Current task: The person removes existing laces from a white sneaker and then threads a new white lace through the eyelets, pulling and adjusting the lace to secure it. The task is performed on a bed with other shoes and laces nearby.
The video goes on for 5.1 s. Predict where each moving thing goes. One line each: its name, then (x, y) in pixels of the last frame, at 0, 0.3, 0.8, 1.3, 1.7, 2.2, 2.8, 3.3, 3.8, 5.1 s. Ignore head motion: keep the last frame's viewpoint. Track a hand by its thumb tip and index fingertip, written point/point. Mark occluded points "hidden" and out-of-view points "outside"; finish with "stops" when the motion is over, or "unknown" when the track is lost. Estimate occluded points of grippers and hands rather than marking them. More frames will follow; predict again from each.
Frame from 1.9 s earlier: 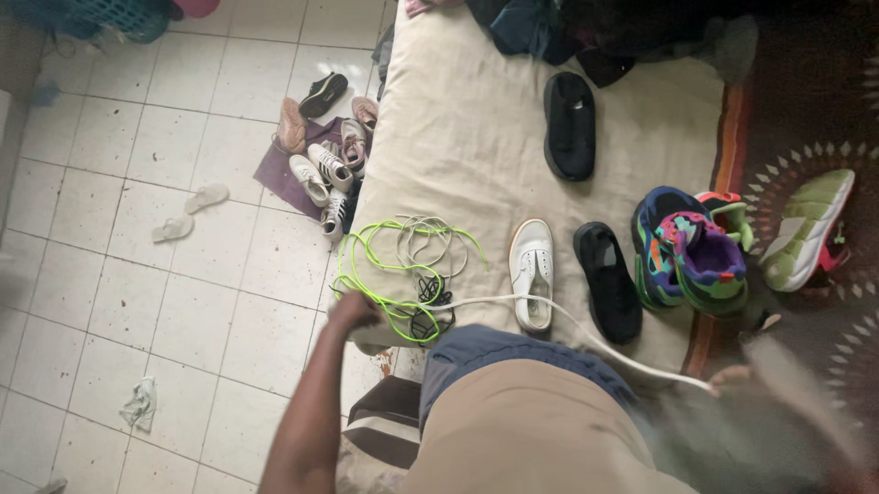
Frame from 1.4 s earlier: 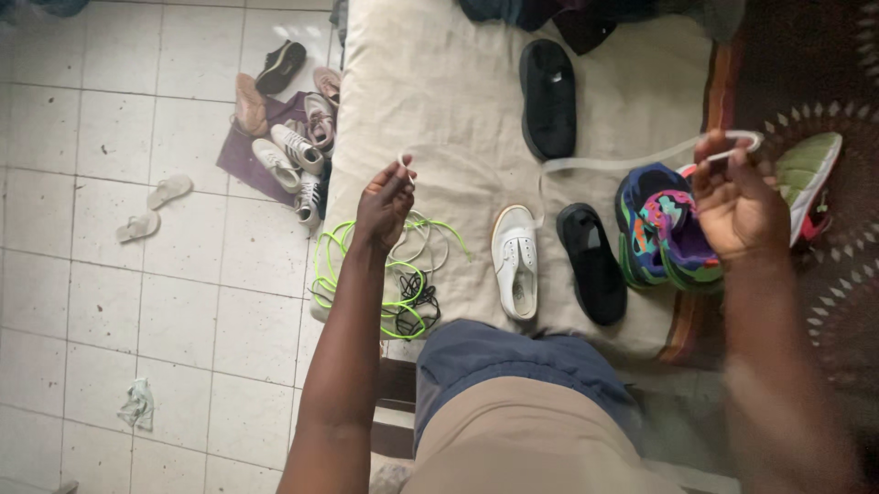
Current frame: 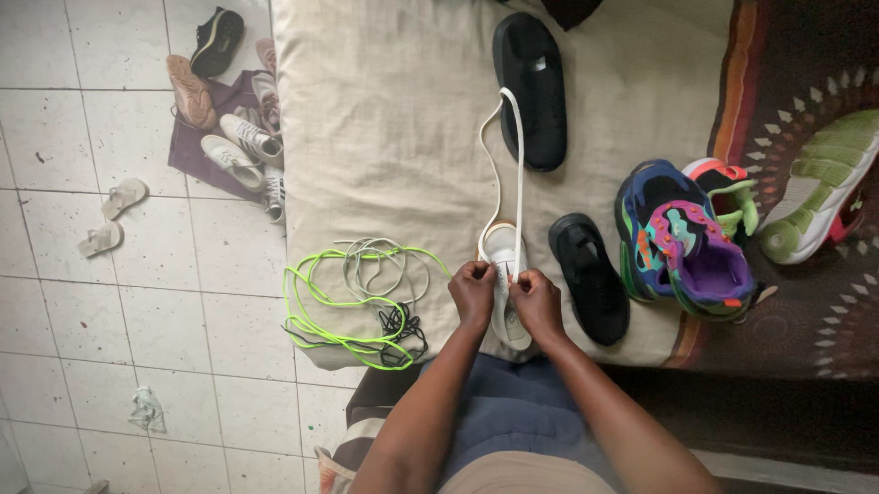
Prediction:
white shoelace: (507, 93) (504, 92) (504, 97) (511, 103) (499, 136) (506, 170) (515, 180) (519, 185) (516, 185) (512, 185)
left hand: (493, 264)/(488, 266) (507, 284)/(499, 264) (494, 290)/(475, 253) (496, 290)/(479, 258) (496, 305)/(497, 274) (493, 306)/(499, 286) (505, 288)/(507, 278) (508, 289)/(498, 286) (509, 292)/(507, 282) (511, 284)/(508, 276)
right hand: (511, 282)/(517, 282) (511, 278)/(512, 275) (503, 283)/(506, 274) (503, 280)/(505, 279) (508, 335)/(512, 333) (608, 254)/(604, 247) (524, 263)/(526, 256) (520, 266)/(523, 262) (517, 278)/(515, 267) (519, 291)/(520, 266)

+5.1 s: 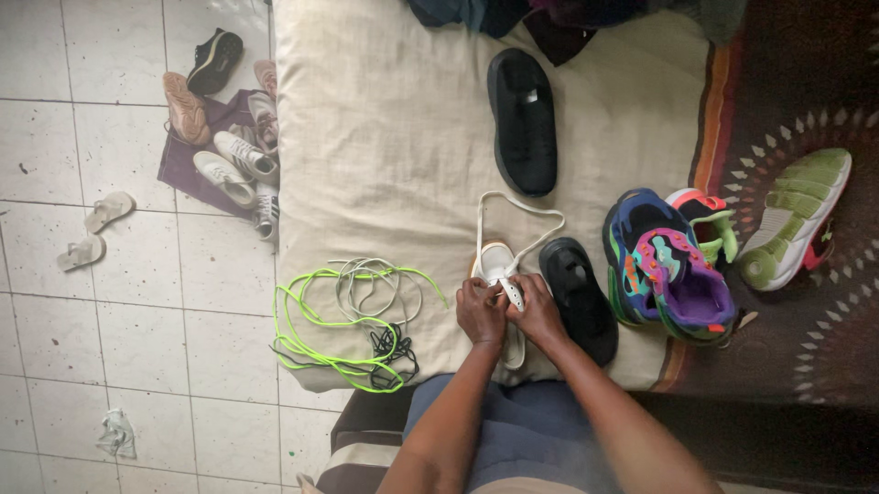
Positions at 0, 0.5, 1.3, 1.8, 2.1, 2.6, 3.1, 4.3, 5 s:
white shoelace: (505, 198) (505, 200) (501, 252) (515, 346) (515, 355) (513, 354) (504, 333) (507, 315) (502, 281)
white canvas sneaker: (501, 302) (501, 304) (497, 295) (500, 300) (500, 298) (502, 329) (502, 329) (502, 329) (508, 299)
left hand: (505, 294)/(501, 287) (508, 297)/(501, 293) (535, 392)/(531, 380) outside outside outside (466, 369)/(465, 351) (329, 331)/(329, 326) (480, 301)/(476, 298)
right hand: (512, 302)/(513, 277) (513, 304)/(512, 278) (518, 300)/(515, 279) (514, 336)/(519, 311) (522, 327)/(526, 318) (542, 392)/(522, 387) (596, 439)/(573, 431) (742, 347)/(747, 344) (501, 297)/(506, 282)

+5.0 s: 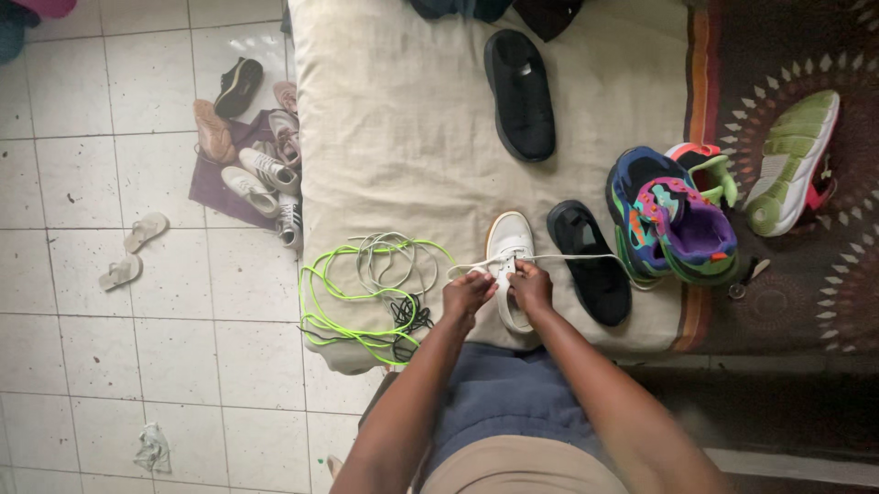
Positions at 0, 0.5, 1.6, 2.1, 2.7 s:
left hand: (486, 277)/(483, 276) (495, 256)/(493, 259) (507, 282)/(505, 261) (494, 277)/(489, 260) (511, 273)/(488, 255)
right hand: (507, 275)/(511, 262) (508, 279)/(509, 266) (508, 272)/(512, 268) (519, 307)/(521, 307) (462, 394)/(463, 383)

